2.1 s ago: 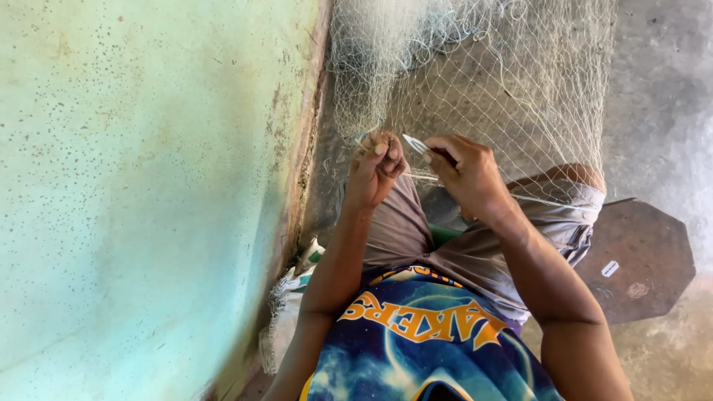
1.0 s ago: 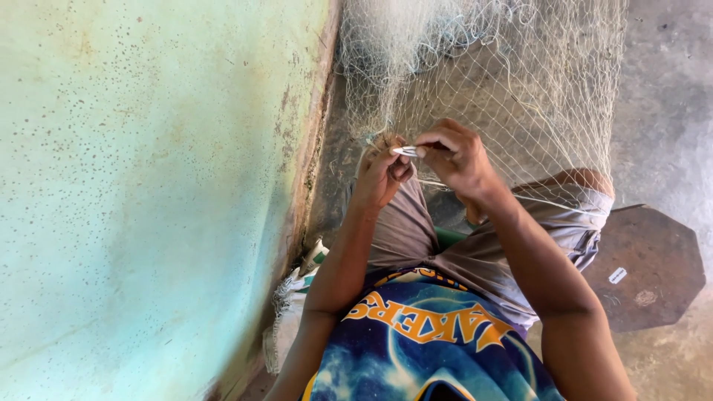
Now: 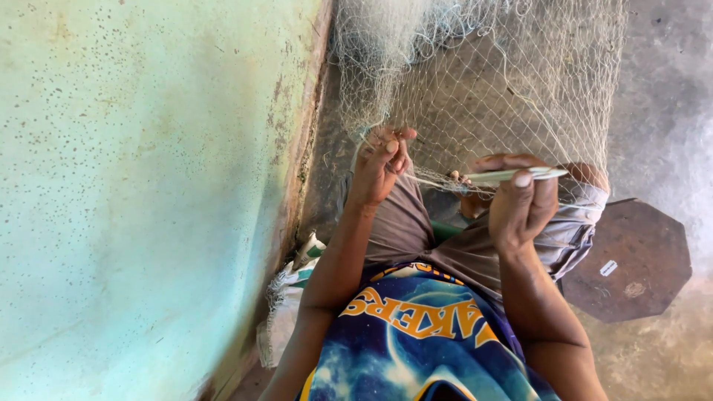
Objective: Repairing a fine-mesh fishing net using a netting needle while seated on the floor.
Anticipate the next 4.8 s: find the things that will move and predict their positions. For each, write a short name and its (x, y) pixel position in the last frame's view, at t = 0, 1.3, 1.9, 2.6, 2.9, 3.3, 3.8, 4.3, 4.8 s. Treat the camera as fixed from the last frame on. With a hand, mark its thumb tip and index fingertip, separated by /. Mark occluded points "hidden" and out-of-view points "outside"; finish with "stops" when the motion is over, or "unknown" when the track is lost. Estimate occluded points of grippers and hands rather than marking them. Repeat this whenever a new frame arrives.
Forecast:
white netting needle: (513, 175) (611, 70) (646, 79) (642, 107) (699, 111) (558, 243) (592, 288) (574, 297) (533, 289)
fine-mesh fishing net: (474, 78) (462, 83) (463, 83) (466, 80) (462, 86) (491, 80) (519, 81) (606, 100) (585, 97)
left hand: (396, 145)/(407, 136) (405, 146)/(398, 141) (403, 141)/(397, 139) (405, 139)/(399, 138) (408, 139)/(398, 138) (392, 135)/(377, 135) (442, 147)/(428, 148) (487, 169)/(471, 168) (473, 188)/(459, 192)
right hand: (529, 178)/(508, 163) (653, 29)/(618, 25) (704, 24)/(671, 22) (701, 51)/(672, 54) (710, 91)/(684, 89) (527, 224)/(518, 218) (555, 247)/(569, 242) (601, 268)/(628, 271) (579, 269)/(610, 271)

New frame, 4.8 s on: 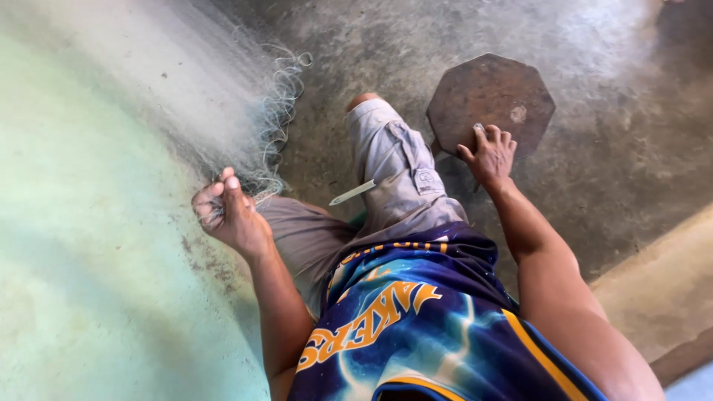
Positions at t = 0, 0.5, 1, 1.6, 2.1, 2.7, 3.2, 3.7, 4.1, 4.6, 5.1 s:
white netting needle: (352, 193) (293, 205) (302, 237) (267, 235) (281, 240) (283, 241) (284, 242) (277, 243) (272, 244) (271, 228) (269, 208)
small razor blade: (478, 128) (466, 152) (405, 157) (297, 167) (239, 171) (229, 182) (226, 190) (228, 190) (227, 191) (225, 194) (246, 153)
fine-mesh fishing net: (200, 95) (208, 100) (175, 131) (132, 158) (142, 161) (156, 168) (162, 176) (160, 191) (161, 197) (167, 190) (176, 166)
left hand: (231, 181)/(221, 190) (202, 192)/(191, 202) (188, 193)/(178, 200) (191, 195)/(184, 195) (199, 216)/(197, 213) (203, 227)/(200, 225) (213, 220)/(208, 218) (213, 224)/(207, 219) (211, 226)/(205, 222) (216, 221)/(214, 221) (187, 240)/(183, 241)
right hand: (459, 148)/(477, 128) (464, 162)/(463, 155) (470, 147)/(471, 142) (303, 179)/(297, 170) (243, 180)/(238, 177) (230, 188)/(228, 181) (227, 200)/(225, 193) (228, 194)/(226, 192) (226, 195)/(227, 196) (226, 199)/(225, 201) (251, 159)/(251, 164)

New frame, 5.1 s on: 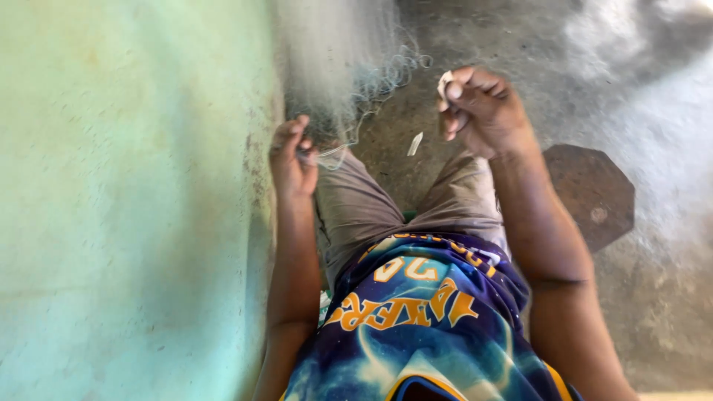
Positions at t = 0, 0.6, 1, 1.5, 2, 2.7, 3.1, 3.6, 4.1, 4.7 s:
white netting needle: (414, 144) (621, 197) (593, 180) (575, 181) stops
small razor blade: (444, 84) (651, 111) (612, 159) (575, 198) stops
fine-mesh fishing net: (340, 61) (386, 54) (383, 54) (382, 54) (360, 67) (411, 74) (439, 85) (374, 69) (377, 70) (357, 49)
left hand: (298, 129)/(295, 127) (288, 139)/(288, 131) (280, 142)/(280, 133) (271, 148)/(272, 135) (316, 209)/(317, 187) (150, 226)/(142, 210) (209, 230)/(208, 223) (296, 242)/(301, 224) (403, 206)/(416, 191) (416, 221)/(448, 210)
right hand: (451, 90)/(446, 95) (656, 103)/(652, 115) (614, 157)/(612, 161) (596, 223)/(593, 226) (524, 156)/(518, 162) (617, 92)/(603, 97) (692, 140)/(678, 143) (523, 165)/(521, 168) (490, 208)/(472, 206) outside/(300, 16)

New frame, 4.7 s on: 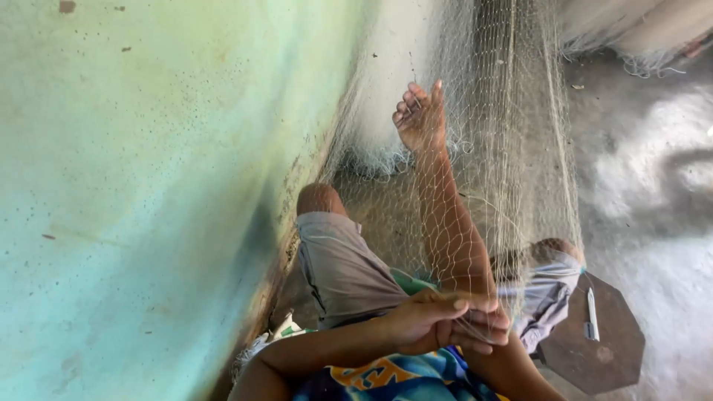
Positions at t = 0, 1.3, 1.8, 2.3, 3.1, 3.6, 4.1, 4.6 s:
fine-mesh fishing net: (457, 134) (461, 140) (458, 125) (436, 108) (430, 122) (444, 120) (443, 133) (440, 149)
left hand: (463, 303)/(496, 304) (470, 314)/(499, 314) (425, 293)/(451, 297) (396, 113)/(390, 102) (328, 134)/(313, 112) (433, 74)/(432, 76) (338, 127)/(328, 142) (400, 208)/(407, 202)
right hand: (438, 82)/(410, 87) (427, 165)/(418, 173) (455, 48)/(408, 39) (504, 64)/(439, 48) (498, 79)/(433, 64) (517, 77)/(443, 57) (531, 89)/(466, 62) (520, 129)/(482, 102)

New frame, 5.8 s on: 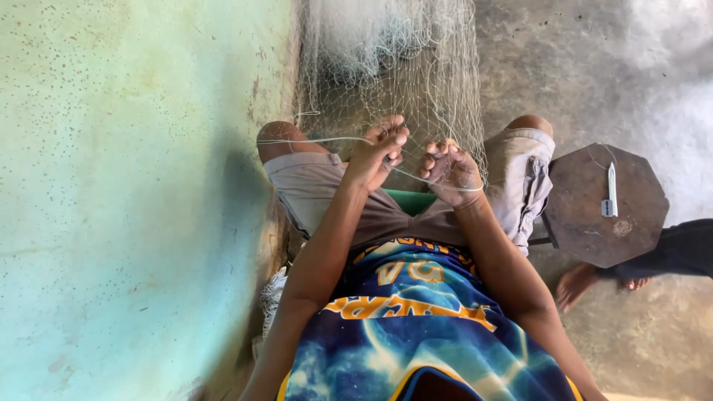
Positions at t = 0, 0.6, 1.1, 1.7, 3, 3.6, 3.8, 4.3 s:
fine-mesh fishing net: (396, 72) (400, 67) (406, 56) (400, 72) (396, 84) (391, 84) (397, 92) (407, 84)
left hand: (403, 139)/(401, 120) (415, 137)/(410, 121) (385, 115)/(380, 117) (348, 140)/(353, 134) (357, 165)/(365, 160) (366, 152)/(374, 163) (375, 151)/(380, 168) (431, 160)/(420, 147)
right hand: (452, 148)/(444, 151) (454, 147)/(446, 149) (456, 143)/(449, 143) (479, 139)/(471, 135) (496, 135)/(440, 134) (458, 174)/(452, 175) (473, 167)/(465, 169) (462, 168)/(456, 169)

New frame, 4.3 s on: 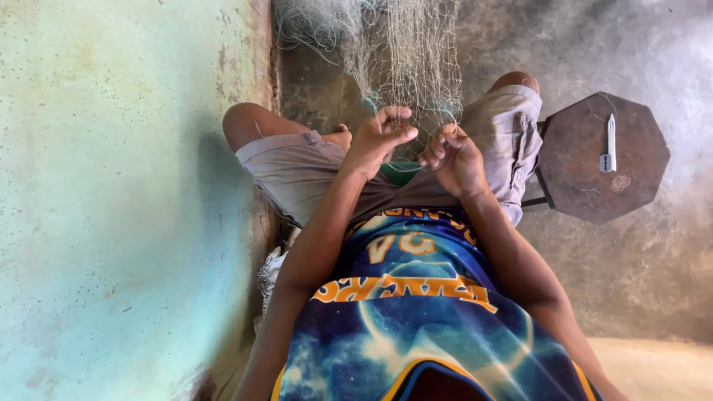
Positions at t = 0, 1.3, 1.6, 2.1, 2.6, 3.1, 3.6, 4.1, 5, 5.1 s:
left hand: (416, 130)/(404, 115) (390, 112)/(389, 119) (405, 117)/(405, 122) (385, 108)/(386, 117) (403, 123)/(399, 125) (378, 102)/(380, 120) (354, 114)/(364, 124) (395, 128)/(387, 125) (407, 118)/(399, 105) (406, 118)/(397, 105)
right hand: (451, 136)/(444, 138) (455, 131)/(447, 133) (449, 132)/(441, 134) (463, 127)/(456, 127) (459, 129)/(453, 129) (461, 126)/(454, 124) (460, 121)/(453, 120) (457, 122)/(450, 122) (451, 128)/(444, 125) (448, 129)/(440, 127)

